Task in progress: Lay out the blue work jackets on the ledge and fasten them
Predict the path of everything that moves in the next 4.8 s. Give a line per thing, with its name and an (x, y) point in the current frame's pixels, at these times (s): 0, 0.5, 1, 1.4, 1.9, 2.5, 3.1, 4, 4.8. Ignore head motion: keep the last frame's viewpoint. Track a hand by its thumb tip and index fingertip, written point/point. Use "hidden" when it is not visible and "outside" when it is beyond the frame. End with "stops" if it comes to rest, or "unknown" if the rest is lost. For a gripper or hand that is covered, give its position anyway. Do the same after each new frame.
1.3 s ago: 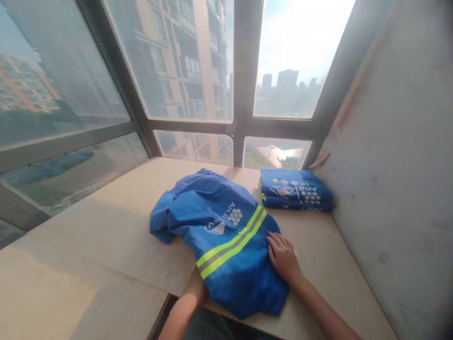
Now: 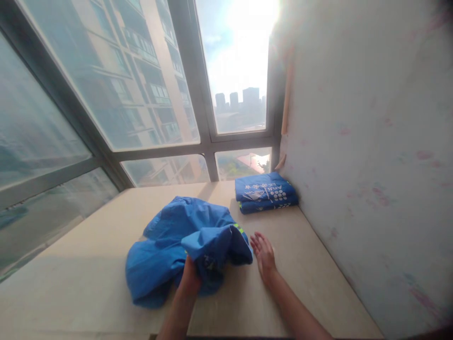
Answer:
blue work jacket with reflective stripes: (188, 246) (138, 178) (174, 240) (172, 240) (175, 268) (185, 268) (181, 263) (186, 266) (189, 264)
left hand: (199, 243)/(212, 245) (109, 169)/(124, 154) (159, 251)/(156, 249) (192, 264)/(194, 254) unknown
right hand: (261, 238)/(255, 234) (251, 245)/(249, 240) (246, 250)/(242, 247) (243, 255)/(239, 255) (218, 255)/(217, 246) (249, 224)/(249, 220) (201, 325)/(198, 291) (205, 301)/(200, 297) (207, 282)/(208, 285)

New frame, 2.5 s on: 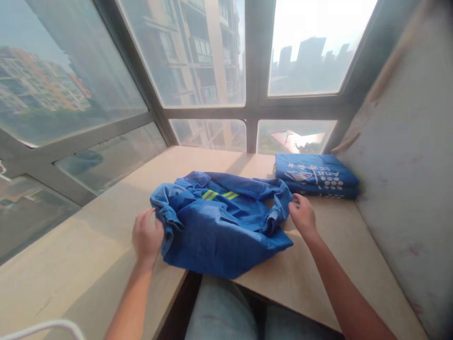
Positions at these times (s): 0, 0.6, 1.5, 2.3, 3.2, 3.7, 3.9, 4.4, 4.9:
left hand: (162, 220)/(159, 212) (223, 241)/(220, 237) (217, 247)/(217, 243) (232, 233)/(238, 234) (238, 236)/(242, 240) (238, 235)/(243, 234) (238, 235)/(243, 234) (239, 236)/(242, 236) (231, 240)/(238, 237)
right hand: (289, 202)/(289, 198) (232, 271)/(231, 244) (236, 254)/(231, 249) (237, 239)/(238, 242) (241, 233)/(240, 234) (242, 234)/(241, 231) (242, 233)/(240, 228) (242, 233)/(241, 232) (253, 217)/(250, 214)

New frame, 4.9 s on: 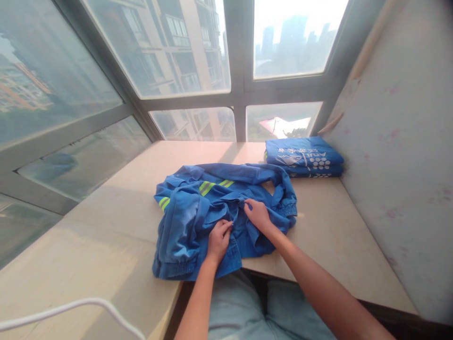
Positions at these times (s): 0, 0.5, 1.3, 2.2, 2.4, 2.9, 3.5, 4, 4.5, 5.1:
left hand: (228, 228)/(235, 224) (220, 231)/(223, 225) (221, 216)/(226, 212) (222, 217)/(226, 213) (222, 218)/(227, 213) (225, 218)/(228, 215) (193, 228)/(201, 220) (222, 214)/(223, 209) (216, 212)/(217, 207) (217, 212)/(221, 210)
right hand: (248, 203)/(244, 202) (236, 209)/(236, 207) (229, 217)/(229, 221) (229, 220)/(227, 218) (229, 220)/(228, 220) (231, 209)/(233, 213) (249, 195)/(249, 197) (228, 209)/(225, 206) (221, 210)/(218, 210) (222, 210)/(222, 212)

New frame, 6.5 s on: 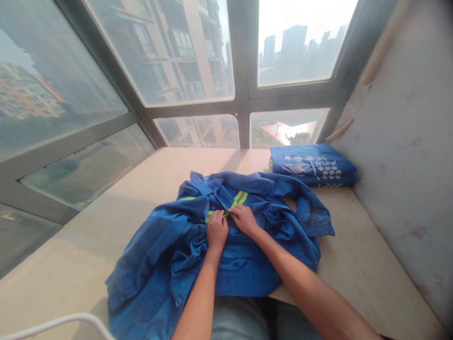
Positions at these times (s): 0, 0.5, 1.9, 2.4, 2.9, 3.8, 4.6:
blue work jacket with reflective stripes: (228, 234) (227, 238) (195, 201) (169, 197) (182, 214) (143, 190) (133, 210)
right hand: (232, 214)/(228, 213) (229, 217)/(225, 216) (216, 69)/(210, 64) (141, 92)/(133, 96) (270, 211)/(269, 212) (294, 220)/(289, 222) (308, 161)/(310, 151)

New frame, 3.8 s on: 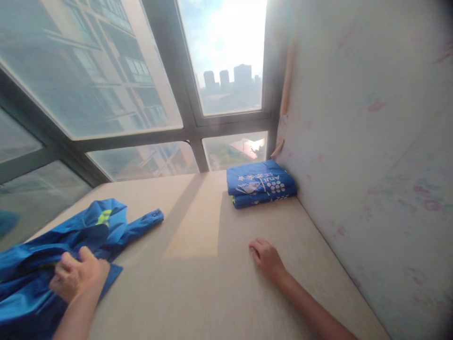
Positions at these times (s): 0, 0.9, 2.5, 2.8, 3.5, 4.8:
blue work jacket with reflective stripes: (67, 255) (40, 299) stops
blue work jacket with reflective stripes: (260, 179) (259, 181) (197, 297) (204, 294) (194, 281) (203, 272)
left hand: (107, 258)/(105, 246) (190, 258)/(184, 247) unknown
right hand: (254, 249)/(250, 251) (260, 182)/(260, 172) (218, 270)/(208, 248) (238, 335)/(228, 322) (193, 232)/(190, 222) outside/(191, 323)

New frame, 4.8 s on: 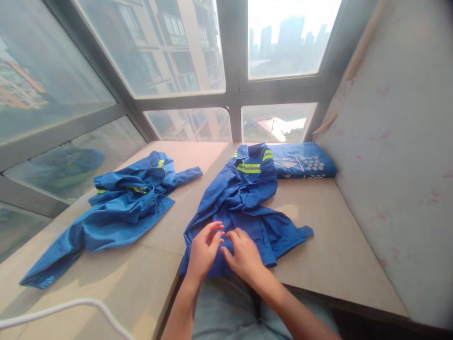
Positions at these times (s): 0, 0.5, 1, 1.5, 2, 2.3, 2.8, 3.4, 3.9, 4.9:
left hand: (216, 233)/(218, 225) (217, 247)/(220, 245) (228, 258)/(226, 256) (228, 253)/(233, 252) (232, 249)/(237, 249) (232, 249)/(237, 249) (213, 262)/(225, 260) (226, 239)/(226, 230) (229, 235)/(234, 233) (224, 236)/(227, 224)
right hand: (228, 249)/(226, 239) (240, 272)/(228, 262) (240, 251)/(236, 255) (237, 255)/(236, 255) (239, 247)/(232, 245) (239, 243)/(234, 245) (266, 221)/(262, 226) (234, 233)/(228, 234) (235, 229)/(231, 229) (237, 223)/(234, 221)

